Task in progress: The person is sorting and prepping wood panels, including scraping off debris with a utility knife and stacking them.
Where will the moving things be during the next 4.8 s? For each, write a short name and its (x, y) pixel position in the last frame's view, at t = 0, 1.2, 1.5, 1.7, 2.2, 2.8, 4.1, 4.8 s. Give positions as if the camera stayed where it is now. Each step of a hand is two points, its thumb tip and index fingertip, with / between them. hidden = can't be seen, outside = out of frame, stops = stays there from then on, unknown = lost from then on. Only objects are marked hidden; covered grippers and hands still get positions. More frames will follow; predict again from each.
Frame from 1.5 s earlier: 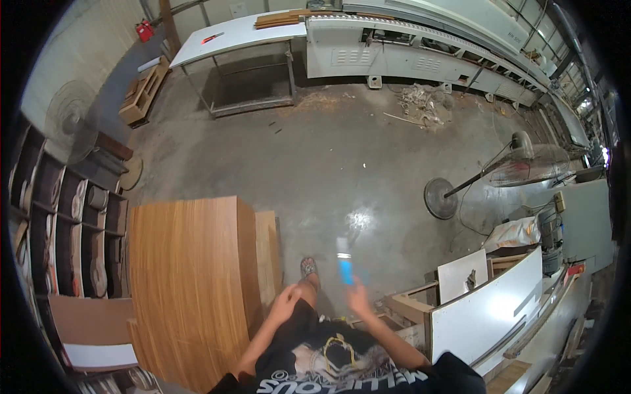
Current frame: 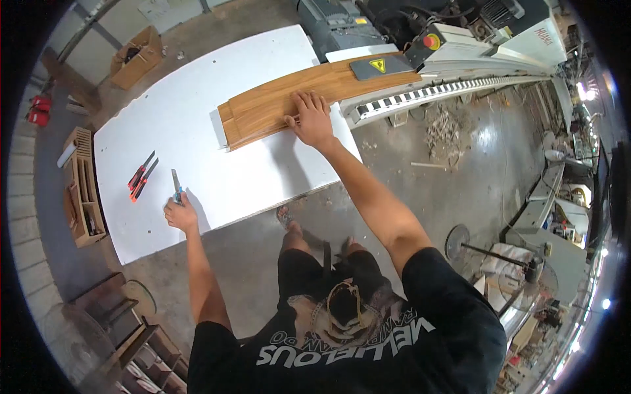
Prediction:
blue utility knife: (177, 189) (175, 193) (175, 193) (175, 193) (175, 193) (175, 193) (175, 184) (222, 224)
stack of brown wood-grain panels: (273, 108) (281, 90) (269, 156) (258, 175) (246, 176) (249, 183) (151, 237) (133, 256)
left hand: (182, 192)/(171, 196) (222, 157)/(216, 161) (231, 234)/(226, 229) (231, 247)/(230, 240) (237, 227)/(213, 204) (208, 229)/(199, 203) (182, 189)/(167, 189) (204, 221)/(212, 211)
right hand: (289, 118)/(299, 96) (308, 122)/(316, 121) (295, 164)/(304, 143) (288, 175)/(289, 157) (310, 177)/(303, 141) (303, 182)/(307, 135) (240, 232)/(213, 180) (245, 214)/(222, 180)

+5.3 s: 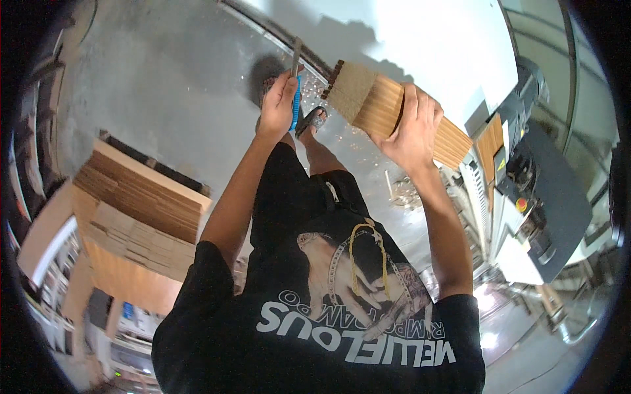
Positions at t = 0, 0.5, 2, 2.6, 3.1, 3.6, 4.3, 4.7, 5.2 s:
blue utility knife: (296, 89) (314, 116) (323, 111) (318, 103) (343, 156) (348, 138) (341, 127) (338, 112) (336, 101)
stack of brown wood-grain panels: (396, 113) (378, 136) (381, 134) (384, 135) (375, 135) (367, 134) (368, 129) stops
left hand: (293, 80)/(298, 71) (300, 114)/(316, 93) (318, 124)/(316, 109) (321, 125)/(314, 108) (341, 166)/(337, 145) (343, 156)/(340, 134) (337, 144)/(334, 121) (334, 133)/(330, 109) (331, 121)/(328, 99)
right hand: (375, 128)/(405, 85) (386, 155)/(372, 118) (383, 148)/(371, 115) (383, 146)/(370, 115) (384, 148)/(373, 115) (385, 150)/(375, 112) (391, 153)/(384, 112) (394, 154)/(388, 104) (393, 155)/(393, 101)

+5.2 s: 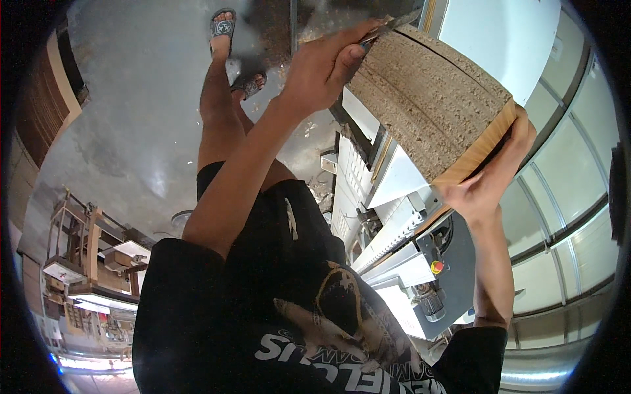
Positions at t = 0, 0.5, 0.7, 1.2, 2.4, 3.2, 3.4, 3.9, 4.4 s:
blue utility knife: (371, 39) (370, 39) (359, 47) (351, 28) (338, 103) (324, 92) (336, 106) (342, 83) (335, 101)
stack of brown wood-grain panels: (434, 105) (438, 101) (436, 99) (437, 105) (449, 101) (441, 106) stops
left hand: (358, 52)/(369, 28) (362, 55)/(369, 30) (357, 59)/(364, 29) (373, 36)/(378, 38) (333, 119)/(347, 87) (324, 105)/(341, 70) (329, 121)/(347, 90) (340, 98)/(352, 66) (332, 117)/(353, 83)
right hand: (430, 162)/(511, 103) (443, 154)/(505, 104) (439, 155)/(514, 101) (437, 164)/(502, 108) (444, 162)/(528, 113) (447, 161)/(518, 112) (449, 166)/(520, 114) (458, 168)/(522, 112) (448, 174)/(525, 118)

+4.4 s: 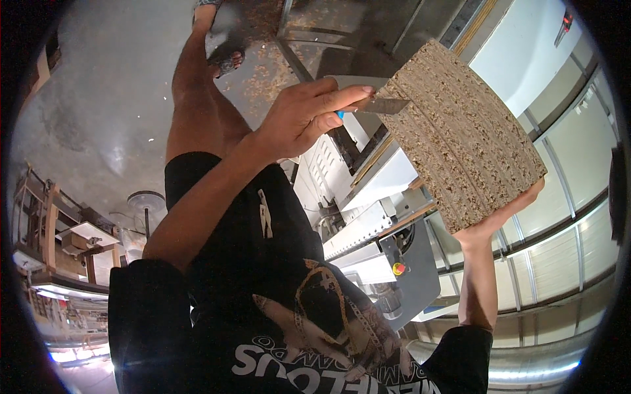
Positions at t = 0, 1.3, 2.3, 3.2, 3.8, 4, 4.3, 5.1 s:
blue utility knife: (355, 108) (368, 70) (380, 25) hidden hidden hidden hidden hidden
stack of brown wood-grain panels: (458, 135) (458, 131) (424, 137) (501, 177) (588, 149) hidden hidden hidden
left hand: (339, 121)/(367, 88) (344, 81)/(372, 51) (367, 40)/(367, 16) (541, 17)/(550, 19) unknown
right hand: (450, 201)/(529, 164) (442, 183)/(531, 158) (437, 187)/(498, 144) (421, 160)/(460, 113) (533, 140)/(552, 85) unknown

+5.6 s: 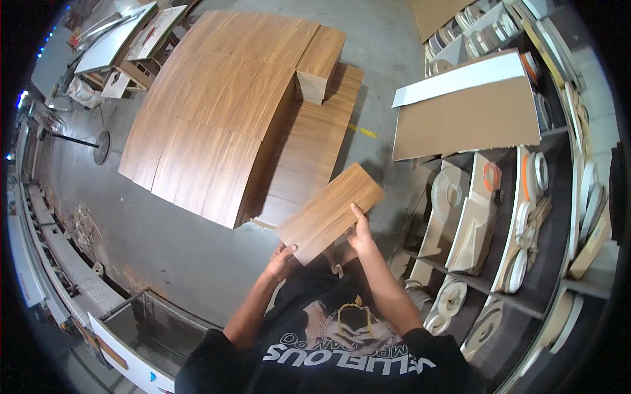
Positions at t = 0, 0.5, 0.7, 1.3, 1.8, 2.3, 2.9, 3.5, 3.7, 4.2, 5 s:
stack of brown wood-grain panels: (329, 214) (305, 129) (295, 121) (296, 120) (296, 113) (296, 113) (296, 113) hidden hidden hidden hidden
left hand: (296, 246)/(296, 238) (298, 184)/(295, 185) (284, 170)/(280, 171) (264, 169)/(270, 170) (286, 227)/(294, 229) (326, 142)/(320, 151) (285, 113)/(280, 101) (330, 95)/(319, 90) (341, 102)/(327, 100) (302, 27)/(307, 31) outside
right hand: (354, 204)/(353, 203) (323, 133)/(322, 139) (308, 128)/(310, 131) (303, 122)/(302, 127) (322, 98)/(306, 105) (322, 106)/(317, 119) (414, 37)/(406, 43) (400, 15)/(403, 19) (391, 22)/(394, 26) outside outside

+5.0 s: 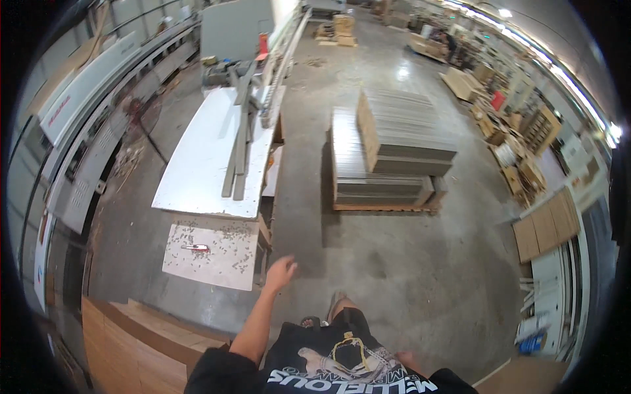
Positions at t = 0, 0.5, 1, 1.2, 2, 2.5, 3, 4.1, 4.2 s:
long grey wood strip: (240, 123) (240, 123) (244, 94) (243, 104) (233, 101) (238, 100) (231, 110) (232, 121) (229, 125)
long grey wood strip: (244, 158) (244, 158) (244, 158) (244, 158) (244, 158) (249, 128) (245, 119) (261, 139) (258, 143)
left hand: (295, 266)/(292, 259) (263, 170)/(251, 164) (253, 116)/(239, 111) (250, 130)/(238, 130) (240, 120)/(229, 123) (249, 123)/(234, 120) (238, 129)/(233, 143) (243, 153)/(230, 151) (237, 153)/(226, 152)
right hand: (394, 358)/(395, 353) (379, 237)/(377, 239) (344, 151)/(344, 151) (316, 127)/(317, 127) (251, 116)/(259, 118) (247, 120)/(256, 120) (246, 123)/(254, 119) (253, 150)/(250, 151) (247, 151)/(244, 152)

